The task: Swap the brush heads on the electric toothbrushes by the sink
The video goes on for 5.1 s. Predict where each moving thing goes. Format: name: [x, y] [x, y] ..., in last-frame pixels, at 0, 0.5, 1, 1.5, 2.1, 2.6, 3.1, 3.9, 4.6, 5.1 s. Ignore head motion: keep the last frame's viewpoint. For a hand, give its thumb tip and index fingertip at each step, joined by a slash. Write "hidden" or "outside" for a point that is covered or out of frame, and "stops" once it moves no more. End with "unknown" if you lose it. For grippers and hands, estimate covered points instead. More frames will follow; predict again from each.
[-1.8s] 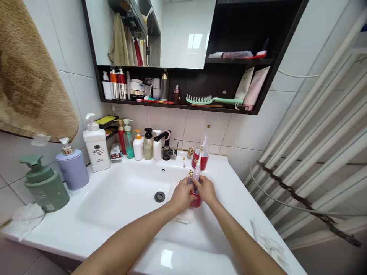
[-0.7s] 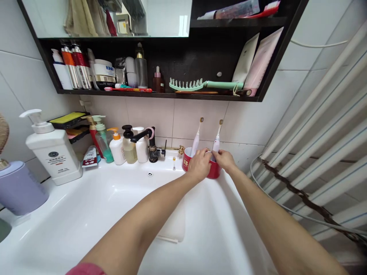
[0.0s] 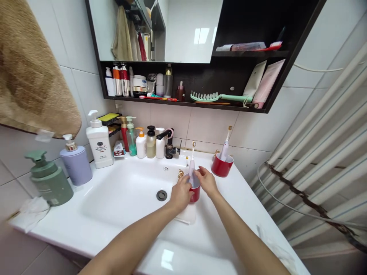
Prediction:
red cup with gold ornament: [193, 192] [191, 197] [184, 184] stops
pink and blue electric toothbrush handle: [192, 173] [198, 172] [187, 194] [188, 197] [188, 200] [188, 200] [180, 190] [181, 193] [189, 203] [188, 203]
white brush head with yellow bristles: [193, 150] [217, 143] [202, 154] [208, 157] [207, 160] [209, 162] [185, 158] [182, 160] stops
white brush head with yellow bristles: [187, 160] [187, 160] [187, 160] [187, 160] [187, 160] [187, 160] [187, 160] [198, 158] [213, 166] [212, 166]
left hand: [192, 193]/[194, 191] [189, 198]/[191, 189] [186, 181]/[194, 193] [188, 182]/[196, 199] [188, 184]/[197, 201] [191, 186]/[197, 203] [177, 174]/[188, 189] [182, 178]/[191, 191] [193, 188]/[197, 204] [192, 187]/[197, 205]
right hand: [195, 170]/[197, 167] [199, 163]/[199, 167] [197, 167]/[193, 168] [202, 166]/[200, 169] [203, 167]/[201, 170] [208, 166]/[206, 169] [183, 163]/[183, 165] [194, 161]/[196, 162] [208, 167]/[209, 172] [207, 167]/[207, 172]

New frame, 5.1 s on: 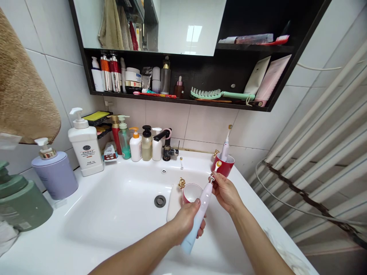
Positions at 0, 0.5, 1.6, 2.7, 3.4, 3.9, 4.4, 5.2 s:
red cup with gold ornament: [224, 166] [224, 166] [224, 166] [224, 166] [224, 166] [224, 166] [224, 166] [209, 208]
red cup with gold ornament: [192, 195] [192, 195] [192, 195] [202, 162] stops
Hello Kitty electric toothbrush handle: [225, 151] [225, 151] [225, 151] [225, 151] [225, 151] [225, 151] [225, 151] [208, 180]
pink and blue electric toothbrush handle: [197, 218] [196, 215] [195, 194] [205, 148] stops
white brush head with yellow bristles: [229, 131] [229, 131] [229, 131] [229, 131] [229, 131] [229, 131] [229, 131] [211, 150]
white brush head with yellow bristles: [216, 169] [213, 166] [216, 154] [211, 130] [207, 128] stops
left hand: [198, 196]/[205, 216] [195, 193]/[205, 213] [188, 186]/[195, 192] [202, 164]/[202, 160] [201, 156]/[197, 143] [214, 140]/[216, 143] [199, 153]/[210, 178] [210, 185]/[205, 177]
right hand: [214, 172]/[213, 177] [210, 173]/[208, 180] [208, 173]/[203, 171] [205, 142]/[203, 143] [212, 148]/[217, 137] [249, 153]/[234, 146] unknown

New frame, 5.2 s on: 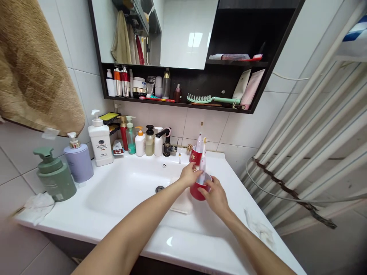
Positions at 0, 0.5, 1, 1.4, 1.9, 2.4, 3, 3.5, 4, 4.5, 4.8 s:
red cup with gold ornament: [200, 189] [186, 187] [184, 179] stops
Hello Kitty electric toothbrush handle: [202, 171] [178, 170] [183, 198] [186, 193] [186, 198] [186, 199] [188, 203] [184, 197] [184, 194] [184, 197] [186, 202]
white brush head with yellow bristles: [205, 146] [169, 136] [192, 158] [200, 159] [199, 160] [199, 161] [208, 160] [185, 157] [180, 155] [181, 159] [181, 159]
white brush head with yellow bristles: [179, 157] [179, 157] [179, 157] [179, 157] [179, 157] [179, 157] [179, 157] [179, 157] [182, 157] [186, 156] [206, 160]
left hand: [201, 171]/[198, 166] [178, 157]/[178, 156] [189, 176]/[191, 182] [187, 176]/[192, 188] [189, 176]/[193, 190] [189, 177]/[193, 191] [191, 181]/[194, 193] [182, 173]/[189, 185] [180, 170]/[188, 181] [182, 172]/[189, 185] [188, 179]/[192, 192]
right hand: [202, 188]/[203, 187] [187, 188]/[188, 189] [190, 164]/[186, 165] [194, 166]/[192, 167] [195, 167]/[194, 168] [195, 166]/[194, 168] [202, 164]/[200, 167] [185, 158]/[186, 161] [180, 157]/[180, 156] [187, 162]/[185, 161] [202, 165]/[203, 166]

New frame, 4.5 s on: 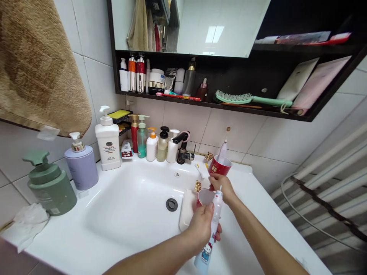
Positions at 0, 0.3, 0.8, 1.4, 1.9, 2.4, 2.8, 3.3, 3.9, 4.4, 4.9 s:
red cup with gold ornament: [205, 199] [205, 199] [205, 199] [205, 199] [205, 199] [205, 199] [205, 199] [205, 199] [205, 199] [212, 217] [229, 215]
Hello Kitty electric toothbrush handle: [210, 231] [215, 243] [217, 243] [217, 243] [217, 244] [218, 243] [216, 242] [213, 234] [210, 203] [214, 186] [229, 185]
white brush head with yellow bristles: [208, 170] [245, 184] [245, 186] [245, 187] [242, 186] [242, 184] [239, 185] [242, 184] [215, 153] [218, 160] [235, 160]
left hand: [210, 199]/[218, 216] [220, 211]/[224, 229] [223, 212]/[227, 232] [221, 211]/[228, 232] [221, 211]/[228, 232] [220, 208]/[230, 231] [220, 208]/[228, 229] [220, 206]/[226, 226] [210, 183]/[216, 186] [208, 213]/[210, 204] [229, 215]/[229, 212]
right hand: [210, 178]/[206, 176] [239, 191]/[239, 192] [236, 192]/[236, 194] [237, 192]/[236, 194] [235, 194]/[235, 197] [236, 193]/[231, 197] [231, 193]/[226, 201] [232, 193]/[226, 200] [211, 202]/[213, 184] [210, 186]/[211, 192] [227, 187]/[230, 192]

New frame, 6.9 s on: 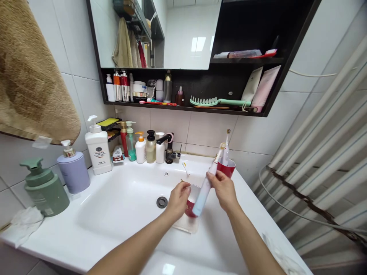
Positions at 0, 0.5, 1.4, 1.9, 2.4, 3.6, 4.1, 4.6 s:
pink and blue electric toothbrush handle: [205, 189] [193, 203] [186, 201] [185, 199] [183, 198] [194, 208] [194, 213] [191, 211]
white brush head with yellow bristles: [186, 168] [186, 168] [186, 168] [186, 168] [183, 164] [219, 170] [215, 171] [210, 170]
white brush head with yellow bristles: [220, 152] [211, 165] [208, 166] hidden hidden [188, 165] stops
left hand: [191, 191]/[193, 189] [195, 191]/[198, 205] [186, 186]/[194, 199] [183, 183]/[192, 195] [182, 181]/[192, 193] [199, 197]/[201, 211] [197, 197]/[201, 211] [195, 194]/[201, 209]

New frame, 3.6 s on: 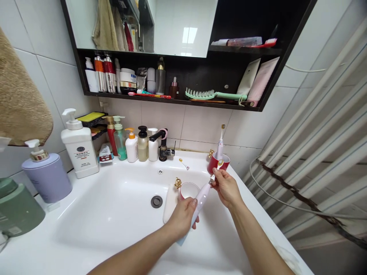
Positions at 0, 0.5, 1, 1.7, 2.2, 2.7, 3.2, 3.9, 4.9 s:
red cup with gold ornament: [189, 193] [189, 193] [189, 193] [189, 193] [189, 193] [193, 205] [205, 165] [207, 162] [207, 162]
pink and blue electric toothbrush handle: [194, 212] [194, 217] [192, 216] [191, 212] [195, 183] [196, 185] [210, 147] stops
white brush head with yellow bristles: [217, 168] [214, 169] [209, 168] [210, 167] [215, 145] [200, 157] [214, 128] stops
left hand: [198, 198]/[200, 212] [196, 197]/[201, 212] [194, 194]/[200, 209] [193, 192]/[197, 206] [183, 186]/[187, 187] [190, 204]/[195, 202] [203, 165]/[205, 166] [197, 154]/[197, 144] [204, 142]/[214, 168]
right hand: [214, 168]/[215, 174] [209, 170]/[211, 177] [206, 171]/[206, 179] [206, 170]/[204, 179] [195, 174]/[196, 169] [193, 180]/[192, 178] [206, 148]/[207, 147] [209, 145]/[213, 137] [229, 145]/[222, 159]

